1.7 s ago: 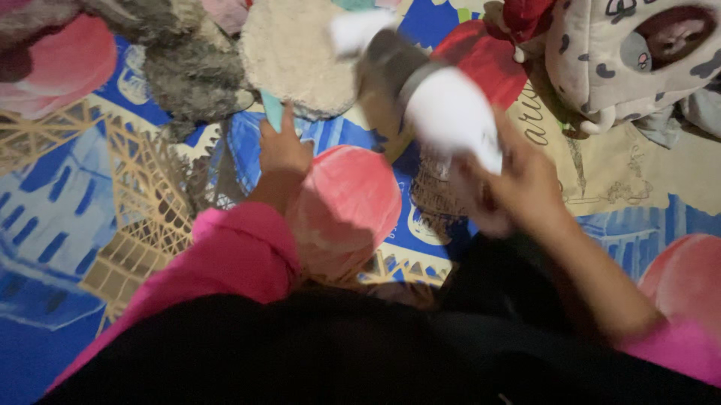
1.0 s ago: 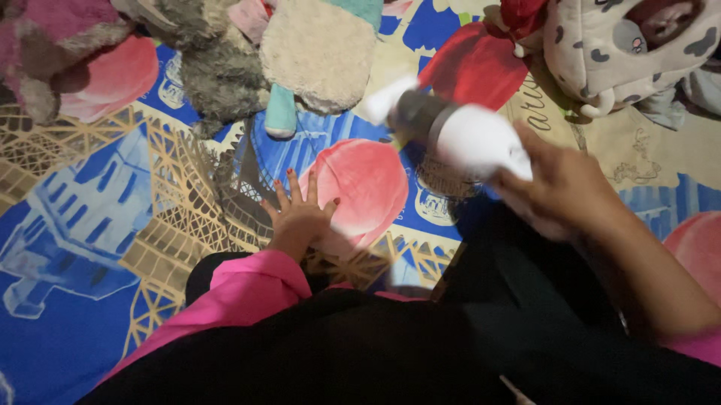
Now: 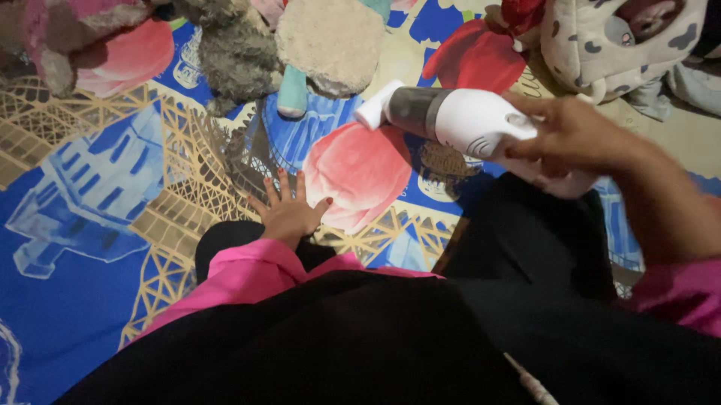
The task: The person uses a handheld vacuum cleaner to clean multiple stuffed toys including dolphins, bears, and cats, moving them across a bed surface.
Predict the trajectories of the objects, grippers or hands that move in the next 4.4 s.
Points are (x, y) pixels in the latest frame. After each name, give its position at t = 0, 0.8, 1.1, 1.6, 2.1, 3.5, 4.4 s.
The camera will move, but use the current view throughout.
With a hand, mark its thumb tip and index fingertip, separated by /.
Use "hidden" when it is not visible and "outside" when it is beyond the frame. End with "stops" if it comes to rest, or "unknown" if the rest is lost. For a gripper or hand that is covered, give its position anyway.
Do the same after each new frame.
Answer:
white handheld vacuum cleaner: (467, 121) (456, 106) (431, 118) (423, 71) (410, 160) (458, 174) (526, 93)
left hand: (329, 200)/(297, 172) (325, 197)/(308, 176) (321, 210)/(307, 182) (323, 211)/(300, 181) (324, 212)/(299, 182) (291, 208)/(264, 181) (296, 211)/(262, 181)
right hand: (507, 151)/(509, 96) (506, 111)/(483, 79) (486, 127)/(460, 91) (433, 105)/(458, 50) (444, 226)/(466, 160) (515, 202)/(467, 140) (533, 116)/(558, 107)

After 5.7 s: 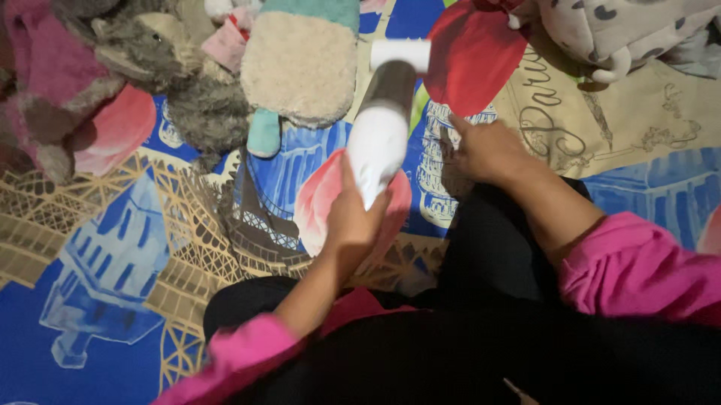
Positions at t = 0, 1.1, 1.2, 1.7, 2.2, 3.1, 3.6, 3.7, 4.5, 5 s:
white handheld vacuum cleaner: (380, 133) (376, 161) (390, 158) (450, 70) (371, 87) (281, 210) (180, 271) (163, 273) (171, 285) (308, 195)
left hand: (387, 192)/(341, 152) (351, 223)/(343, 155) (365, 217)/(359, 151) (434, 116)/(431, 58) (362, 130)/(345, 78) (245, 274)/(241, 197) (170, 318)/(135, 264) (152, 322)/(110, 275) (155, 343)/(114, 291) (316, 237)/(269, 195)
right hand: (453, 156)/(447, 114) (450, 148)/(453, 115) (456, 142)/(460, 102) (466, 134)/(479, 83) (461, 136)/(477, 86) (422, 158)/(414, 113) (370, 191)/(352, 149) (372, 190)/(354, 151) (386, 181)/(361, 132) (390, 151)/(377, 125)

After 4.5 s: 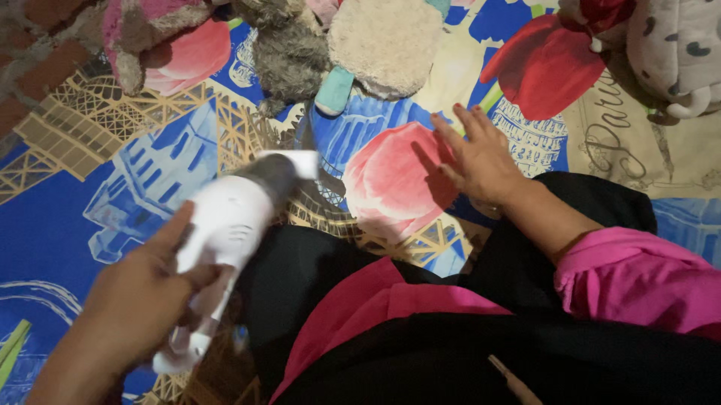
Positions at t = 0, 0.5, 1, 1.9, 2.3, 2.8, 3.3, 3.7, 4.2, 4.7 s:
white handheld vacuum cleaner: (231, 219) (384, 162) (500, 82) outside outside (494, 85) (499, 86) (508, 70) (495, 105) (475, 43)
small red-dressed plush toy: (600, 17) (600, 17) (600, 17) (600, 17) (640, 69) (589, 70) (594, 49) (571, 37) (566, 41) (565, 41)
left hand: (211, 269)/(180, 213) (384, 204)/(344, 154) (485, 130)/(456, 81) (553, 39)/outside (542, 33)/outside (488, 141)/(453, 97) (495, 147)/(456, 101) (513, 122)/(467, 82) (510, 148)/(453, 125) (485, 77)/(440, 54)
right hand: (445, 171)/(435, 117) (459, 141)/(454, 112) (530, 101)/(534, 72) (604, 62)/(602, 45) (602, 92)/(607, 68) (584, 98)/(592, 39) (593, 77)/(601, 13) (572, 63)/(574, 5) (569, 63)/(569, 5) (557, 63)/(568, 3)

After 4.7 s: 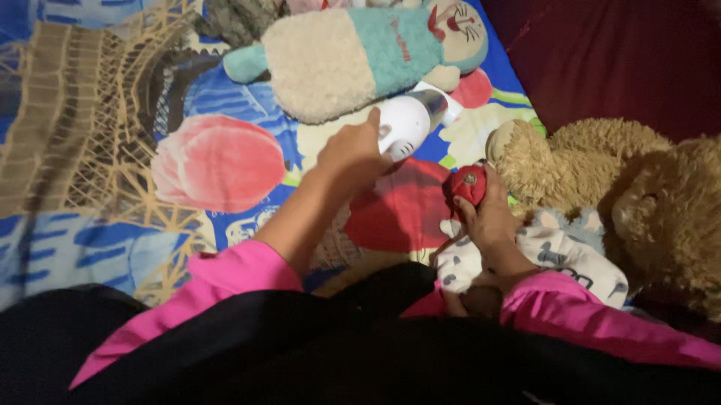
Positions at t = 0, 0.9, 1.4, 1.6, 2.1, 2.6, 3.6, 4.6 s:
white handheld vacuum cleaner: (401, 124) (320, 172) (375, 158) (380, 170) (378, 149) (375, 134) (399, 107) outside
tan furry teddy bear: (608, 180) (608, 180) (608, 180) (633, 143) (587, 83) (529, 76) (500, 47) (298, 20)
small red-dressed plush toy: (469, 187) (443, 159) stops
left hand: (390, 154)/(374, 110) (297, 206)/(294, 155) (342, 189)/(338, 135) (352, 205)/(344, 150) (350, 186)/(339, 133) (357, 170)/(338, 118) (380, 151)/(357, 95) (28, 149)/outside
right hand: (456, 199)/(487, 162) (381, 239)/(381, 195) (587, 182)/(645, 157) (631, 140)/outside (528, 100)/(571, 60) (527, 40)/(554, 20) (528, 83)/(571, 48) (505, 22)/(509, 15)

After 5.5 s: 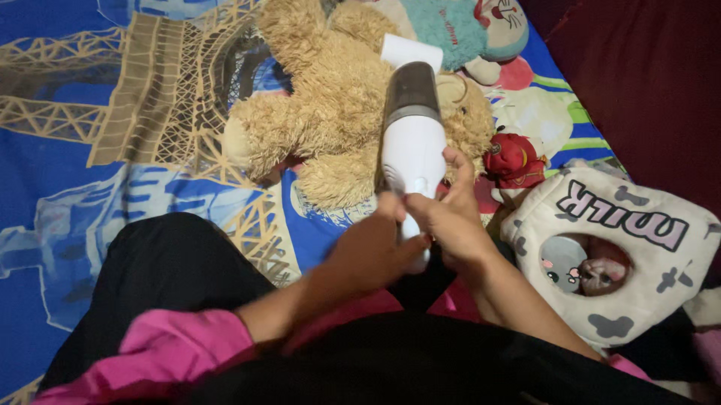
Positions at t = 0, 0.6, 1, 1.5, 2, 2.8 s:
white handheld vacuum cleaner: (413, 146) (392, 200) (393, 185) (423, 153) (411, 155) (414, 163)
tan furry teddy bear: (344, 101) (334, 104) (327, 130) (323, 118) (325, 125) (317, 108)
left hand: (420, 236)/(398, 215) (275, 179)/(260, 151) (285, 187)/(282, 168) (283, 183)/(283, 166) (289, 178)/(274, 176) (308, 180)/(288, 172)
right hand: (408, 199)/(446, 154) (418, 245)/(430, 182) (416, 237)/(432, 174) (433, 197)/(461, 139) (424, 202)/(452, 145) (435, 212)/(459, 146)

